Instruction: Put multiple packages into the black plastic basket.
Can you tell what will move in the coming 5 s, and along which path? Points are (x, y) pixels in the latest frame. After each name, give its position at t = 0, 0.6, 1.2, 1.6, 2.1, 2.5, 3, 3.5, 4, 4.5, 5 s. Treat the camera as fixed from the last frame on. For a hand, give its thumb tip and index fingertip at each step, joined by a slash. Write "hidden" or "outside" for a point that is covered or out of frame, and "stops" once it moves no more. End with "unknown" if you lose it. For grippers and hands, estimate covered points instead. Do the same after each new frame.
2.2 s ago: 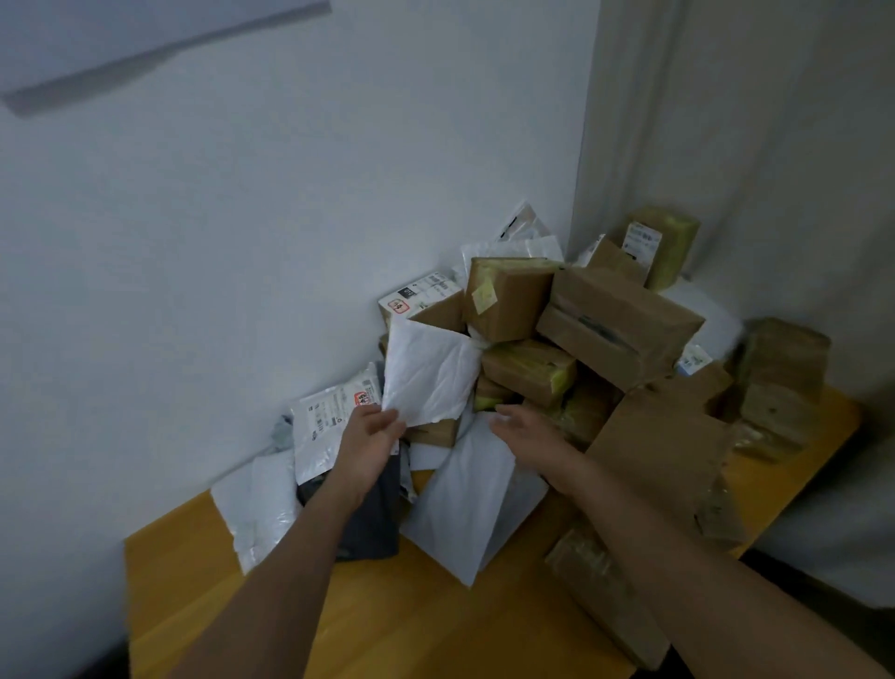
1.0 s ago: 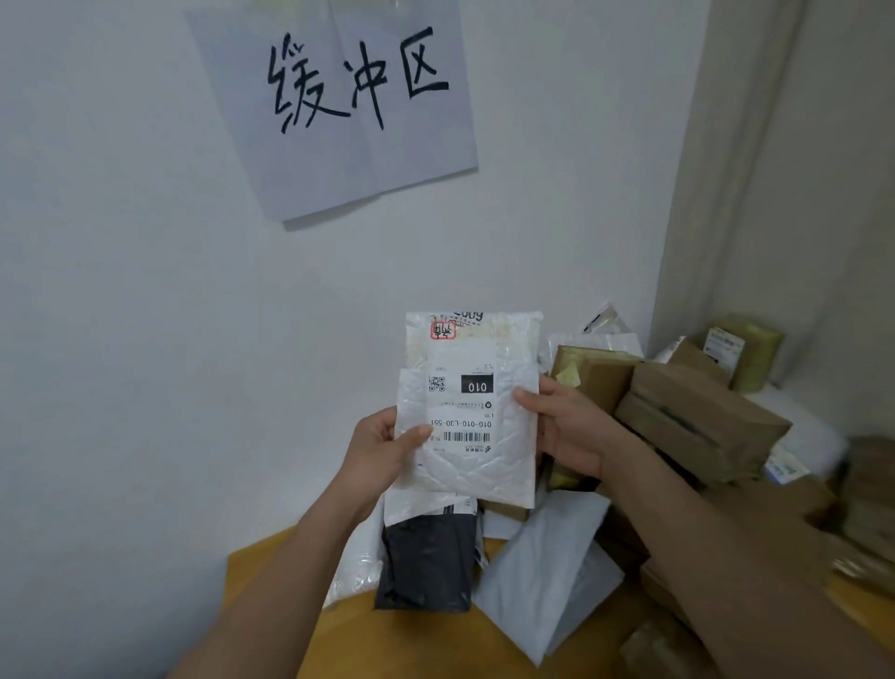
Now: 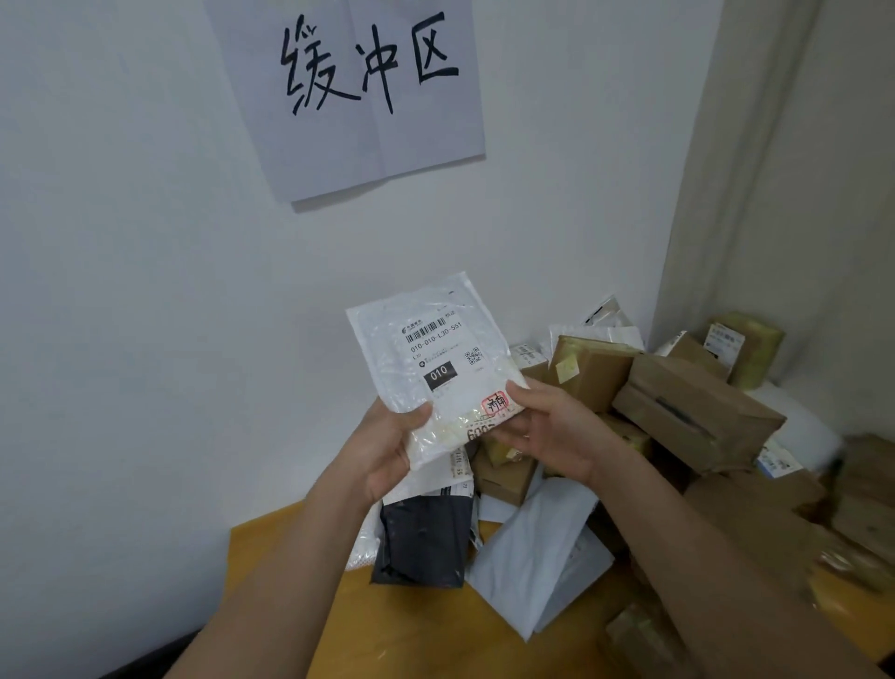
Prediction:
white padded mailer with 010 label: (436, 364) (438, 371) (282, 614) outside outside outside outside outside outside outside hidden
left hand: (439, 409)/(440, 378) (427, 426)/(431, 395) (268, 667)/(271, 639) outside outside outside outside outside outside outside outside
right hand: (499, 388)/(482, 380) (506, 423)/(477, 407) (356, 611)/(335, 575) outside outside outside outside outside outside outside outside

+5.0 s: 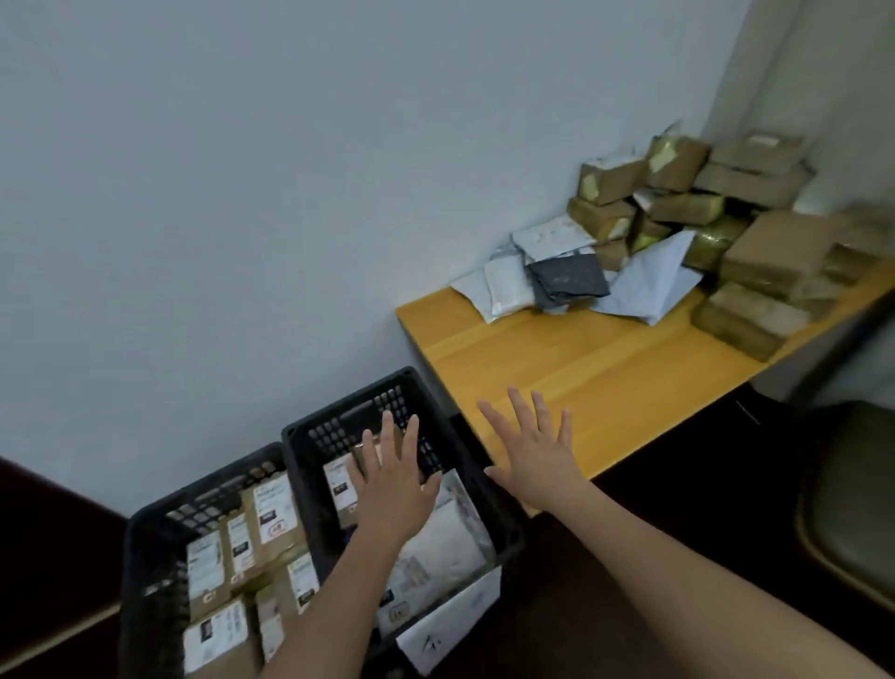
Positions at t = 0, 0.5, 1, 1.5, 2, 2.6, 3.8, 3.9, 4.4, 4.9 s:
small white plastic pouch: (552, 238) (552, 238) (552, 238) (552, 238) (556, 227) (585, 216) (591, 179) (592, 178) (575, 243) (518, 312)
left hand: (441, 464)/(410, 413) (625, 378)/(605, 324) (603, 284)/(586, 250) (582, 267)/(561, 264) (583, 238)/(557, 221) (618, 153)/(599, 151) (587, 186)/(581, 187) (586, 188)/(578, 188) (567, 261)/(561, 258) (504, 341)/(494, 337)
right hand: (484, 459)/(484, 390) (728, 371)/(744, 307) (731, 287)/(733, 237) (674, 246)/(666, 209) (662, 224)/(656, 201) (608, 200)/(596, 234) (632, 167)/(619, 167) (631, 169)/(618, 167) (613, 237)/(597, 238) (565, 303)/(545, 307)

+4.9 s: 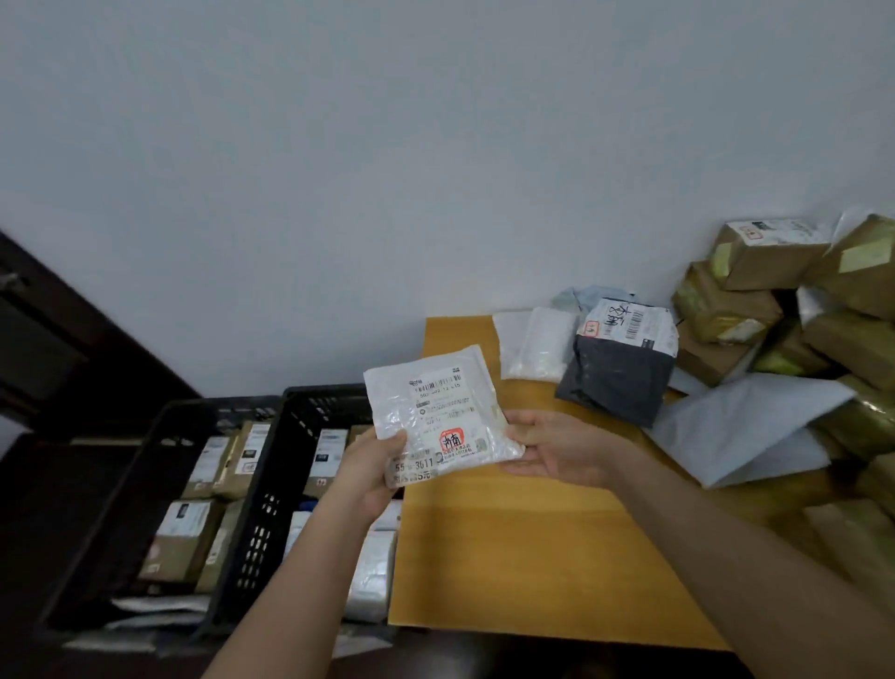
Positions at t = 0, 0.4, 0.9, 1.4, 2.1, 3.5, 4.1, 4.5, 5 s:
small white plastic pouch: (439, 416) (158, 532) (113, 512) (139, 531) (152, 589) (95, 578) hidden hidden hidden
left hand: (407, 441)/(412, 426) (131, 567)/(141, 539) (21, 593)/(27, 578) (60, 569)/(71, 558) (117, 596)/(135, 592) (121, 535)/(144, 495) (266, 515)/(292, 460) (481, 591)/(513, 518) (573, 456)/(593, 412)
right hand: (496, 434)/(482, 421) (234, 551)/(224, 537) (180, 523)/(173, 517) (180, 535)/(181, 536) (190, 603)/(186, 600) (158, 553)/(169, 503) (299, 559)/(322, 500) (571, 675)/(617, 597) (714, 571)/(732, 494)

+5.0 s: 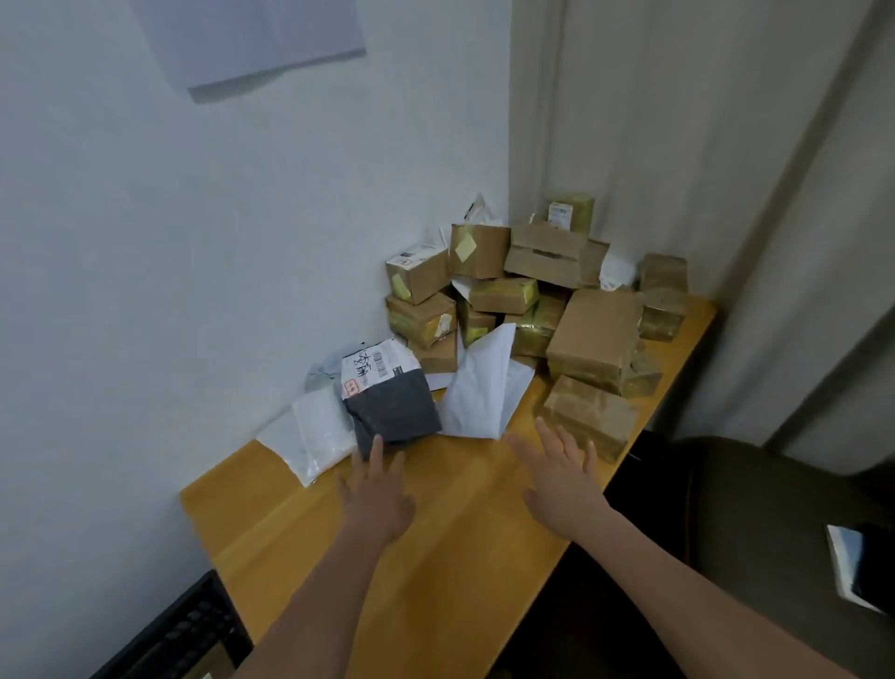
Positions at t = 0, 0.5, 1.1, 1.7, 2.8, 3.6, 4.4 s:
dark gray plastic mailer: (389, 395) (389, 395) (392, 382) (406, 408) (447, 393) (414, 334) (414, 360)
left hand: (409, 490)/(398, 445) (403, 456)/(407, 449) (449, 403)/(432, 389) (391, 439)/(397, 439) (398, 367)/(374, 367) (373, 311)/(389, 304) (375, 379)/(379, 381)
right hand: (535, 479)/(508, 424) (496, 419)/(478, 382) (445, 361)/(473, 361) (430, 409)/(442, 407) (464, 340)/(468, 343) (460, 300)/(457, 321) (466, 335)/(453, 328)

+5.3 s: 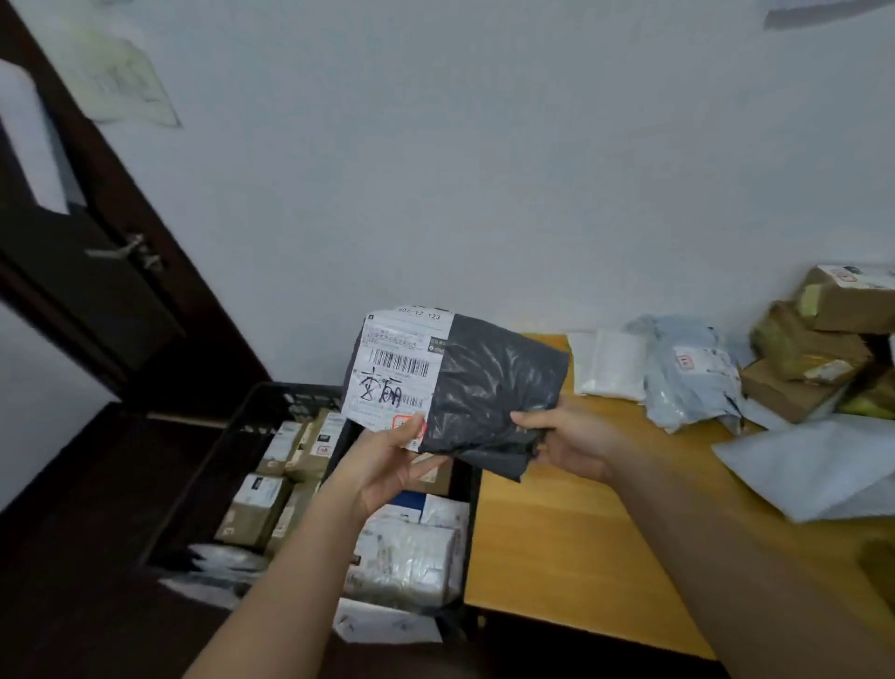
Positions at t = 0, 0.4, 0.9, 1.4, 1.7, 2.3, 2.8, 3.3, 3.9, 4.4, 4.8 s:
dark gray plastic mailer: (454, 388) (240, 507) (187, 456) (205, 466) (235, 478) (248, 530) (229, 543) (241, 556) stops
left hand: (430, 422)/(432, 406) (212, 537)/(219, 513) (90, 533)/(101, 525) (117, 510)/(127, 507) (144, 516)/(157, 517) (216, 567)/(236, 554) (213, 538)/(222, 515) (215, 546)/(225, 550) (198, 570)/(223, 556) (215, 557)/(234, 552) (225, 557)/(244, 551)
right hand: (503, 419)/(498, 391) (293, 525)/(292, 480) (209, 476)/(233, 467) (220, 486)/(238, 483) (239, 502)/(259, 503) (270, 546)/(275, 539) (266, 555)/(267, 560) (265, 579)/(259, 557) (248, 580)/(250, 569) (234, 570)/(251, 556) (237, 557)/(250, 558)

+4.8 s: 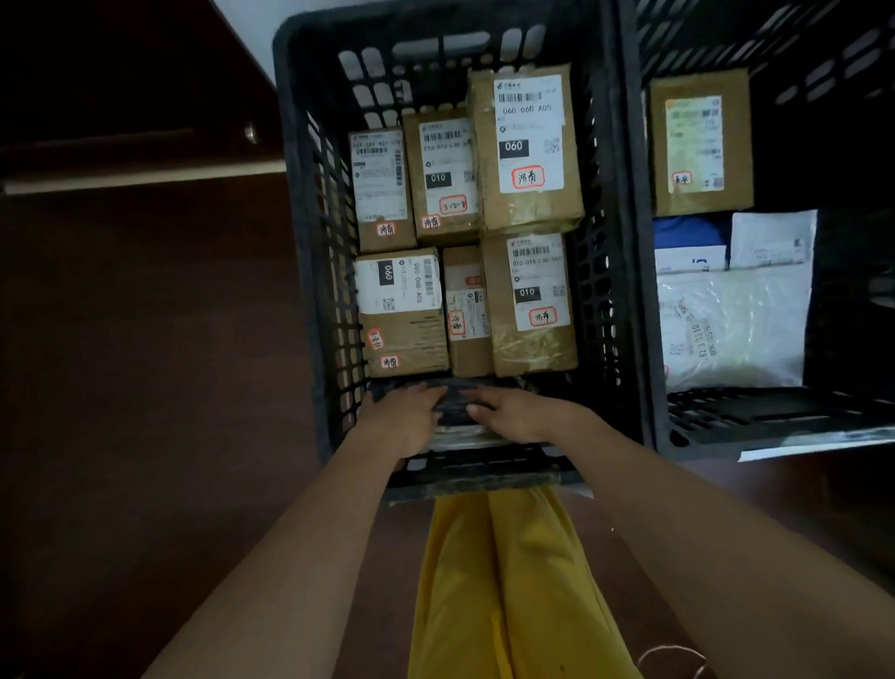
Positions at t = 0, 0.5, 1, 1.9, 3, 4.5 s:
dark gray plastic mailer: (453, 402) (514, 440) hidden hidden hidden hidden
left hand: (437, 407)/(443, 382) (510, 366)/(509, 287) outside unknown
right hand: (464, 404)/(461, 388) (536, 376)/(537, 307) outside unknown

